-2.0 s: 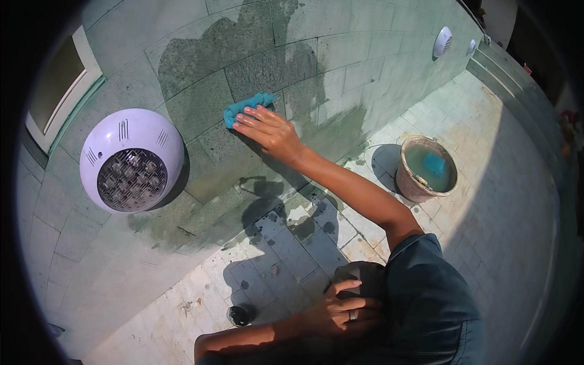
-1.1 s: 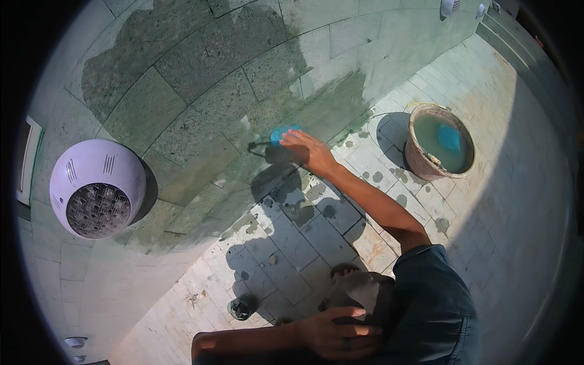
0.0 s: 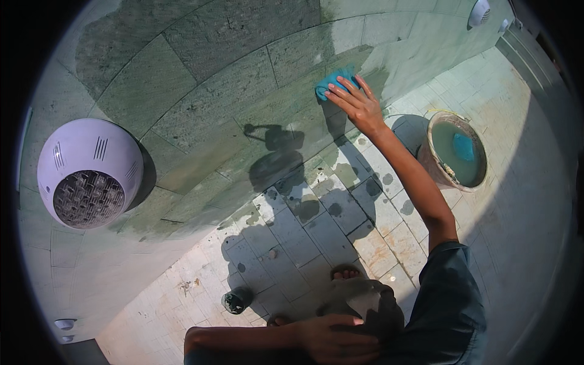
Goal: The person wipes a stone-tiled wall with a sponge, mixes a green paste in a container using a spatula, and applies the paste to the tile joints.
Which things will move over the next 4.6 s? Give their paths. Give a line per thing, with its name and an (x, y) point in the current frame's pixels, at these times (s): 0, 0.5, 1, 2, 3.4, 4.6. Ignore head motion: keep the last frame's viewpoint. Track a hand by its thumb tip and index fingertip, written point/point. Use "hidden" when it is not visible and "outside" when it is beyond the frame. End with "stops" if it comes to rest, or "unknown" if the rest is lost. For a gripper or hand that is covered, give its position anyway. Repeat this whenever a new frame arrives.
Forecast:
blue sponge: (336, 84) (296, 118) (337, 88) (308, 134) (337, 171) (311, 151)
left hand: (358, 357)/(370, 352) (342, 359)/(355, 355) (344, 356)/(356, 353) outside/(362, 362) outside (249, 347)/(261, 330)
right hand: (344, 101)/(327, 92) (303, 138)/(296, 117) (339, 104)/(343, 83) (309, 150)/(313, 133) (332, 175)/(335, 163) (303, 157)/(310, 156)

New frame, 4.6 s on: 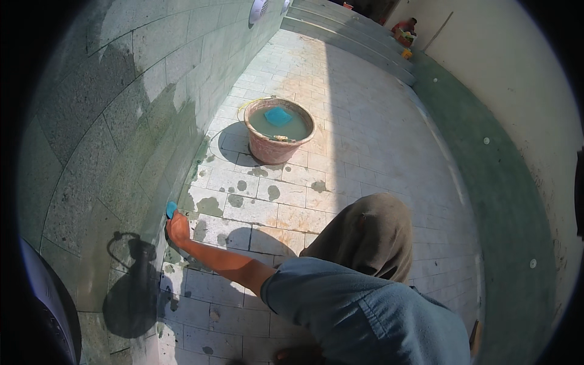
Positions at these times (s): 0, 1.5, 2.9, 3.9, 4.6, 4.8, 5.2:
blue sponge: (172, 211) (186, 364) (275, 119) (275, 119) hidden hidden hidden
small container of green paste: outside outside outside (236, 362) outside outside outside
left hand: outside outside outside (255, 361)/(219, 364) outside outside outside
right hand: (170, 219)/(174, 214) (193, 357)/(179, 361) (277, 193)/(265, 179) (378, 319)/(275, 284) (296, 350)/outside (290, 354)/outside (328, 324)/(258, 301)

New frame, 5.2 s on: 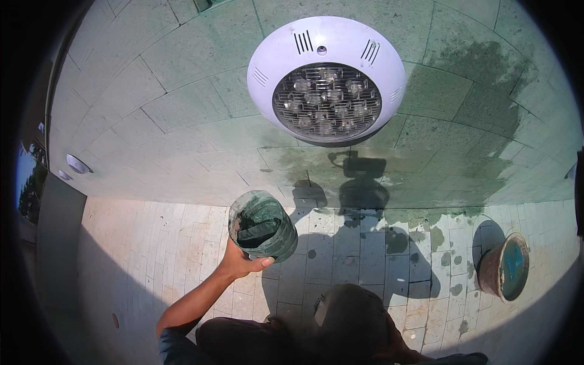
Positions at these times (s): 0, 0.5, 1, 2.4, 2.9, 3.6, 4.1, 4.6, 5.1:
pink plastic bucket: (505, 267) (505, 267) (505, 267) (505, 267) (505, 267) (505, 267) (505, 267) (505, 267) (516, 275)
small container of green paste: (262, 227) (247, 247) (196, 246) (256, 257) (248, 244) (263, 250) (275, 256) (272, 252) (289, 250)
small flat spatula: (260, 229) (237, 239) (182, 242) (242, 251) (208, 280) (237, 268) (269, 247) (286, 236) (294, 239)
left hand: (271, 260)/(258, 215) (243, 285)/(241, 231) (189, 283)/(189, 234) (265, 315)/(244, 256) (265, 277)/(202, 229) (275, 278)/(220, 234) (288, 285)/(243, 238) (292, 281)/(261, 228) (294, 268)/(277, 233)
right hand: (363, 355)/(381, 299) (346, 357)/(387, 305) (308, 303)/(316, 277) (380, 344)/(388, 320) (247, 305)/(216, 300) (257, 282)/(231, 262) (285, 279)/(275, 272) (308, 272)/(293, 244) (504, 267)/(514, 263)

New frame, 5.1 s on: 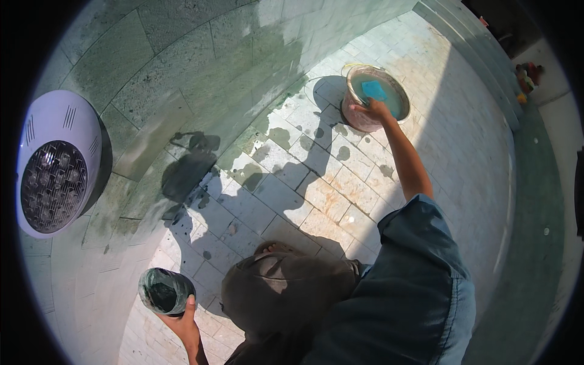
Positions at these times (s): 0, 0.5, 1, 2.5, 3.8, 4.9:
blue sponge: hidden hidden hidden hidden (307, 164) (304, 146)
pink plastic bucket: (374, 99) (354, 107) (314, 151) (290, 182) stops
small container of green paste: (167, 292) (154, 307) (135, 324) (136, 333) (137, 330) (137, 328)
small flat spatula: (164, 278) (144, 293) (120, 312) (121, 316) (122, 311) (122, 309)
left hand: (188, 298)/(154, 288) (178, 311)/(146, 309) (152, 325)/(129, 323) (164, 337)/(128, 331) (166, 335)/(130, 328) (167, 334)/(129, 325)
right hand: (356, 103)/(363, 92) (346, 125)/(348, 121) (301, 186)/(303, 178) (297, 186)/(301, 180) (307, 161)/(301, 155) (300, 155)/(299, 134)

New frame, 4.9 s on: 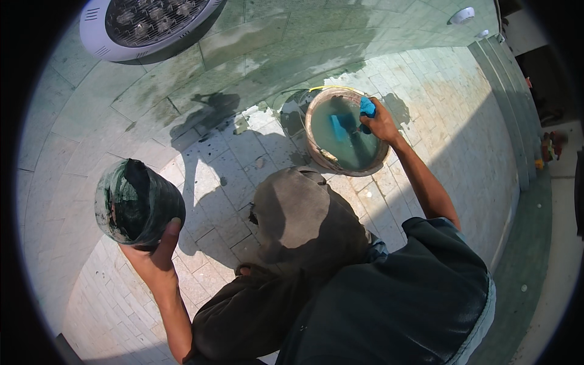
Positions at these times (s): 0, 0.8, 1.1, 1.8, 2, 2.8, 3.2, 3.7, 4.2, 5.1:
blue sponge: (367, 111) (84, 207) (81, 225) (84, 149) (283, 36) (373, 74) (131, 227) (119, 252) (119, 244) hidden
small container of green paste: (140, 203) (183, 210) (178, 216) (174, 202) (173, 207) (197, 210) (196, 208) (189, 215) (180, 222) (163, 235)
small flat spatula: (134, 174) hidden hidden hidden (182, 178) (221, 191) hidden hidden hidden (134, 212)
left hand: (176, 220)/(128, 200) (221, 226)/(146, 185) (217, 231)/(138, 188) (219, 230)/(141, 188) (218, 232)/(131, 199) (228, 226)/(145, 194) (243, 229)/(164, 183) (241, 230)/(164, 183) (238, 227)/(152, 184) (208, 263)/(119, 231)
right hand: (360, 117)/(365, 101) (113, 232)/(52, 223) (114, 243)/(47, 240) (106, 195)/(52, 160) (267, 42)/(254, 8) (365, 72)/(362, 58) (169, 275)/(74, 180) (158, 276)/(61, 236) (148, 277)/(65, 219) (153, 200)/(116, 198)

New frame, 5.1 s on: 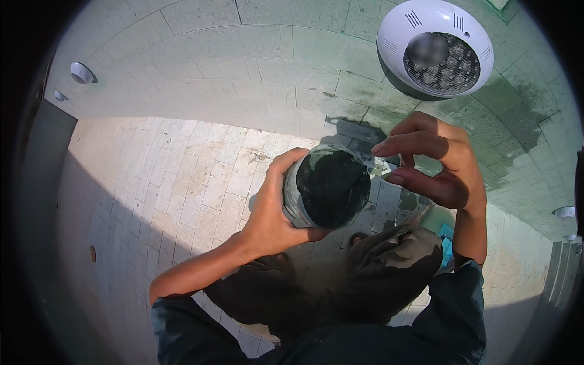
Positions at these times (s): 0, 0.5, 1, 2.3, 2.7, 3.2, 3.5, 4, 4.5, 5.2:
small container of green paste: (327, 187) (248, 195) (260, 197) (254, 177) (255, 179) (263, 181) (268, 183) (272, 185) (270, 184) (254, 168)
small flat spatula: (375, 167) (246, 193) (255, 186) (270, 168) (273, 182) (286, 185) (288, 188) (295, 191) (284, 183) (256, 156)
left hand: (326, 232)/(299, 148) (273, 229)/(223, 168) (282, 230)/(239, 166) (274, 206)/(235, 153) (273, 208)/(234, 152) (280, 214)/(240, 153) (281, 217)/(242, 155) (286, 219)/(249, 155) (288, 218)/(252, 155) (279, 196)/(239, 151)
right hand: (392, 176)/(379, 149) (271, 191)/(256, 177) (279, 183)/(264, 177) (283, 162)/(277, 156) (289, 183)/(282, 168) (304, 177)/(291, 173) (311, 183)/(289, 174) (315, 183)/(294, 174) (310, 172)/(306, 169) (269, 157)/(269, 147)

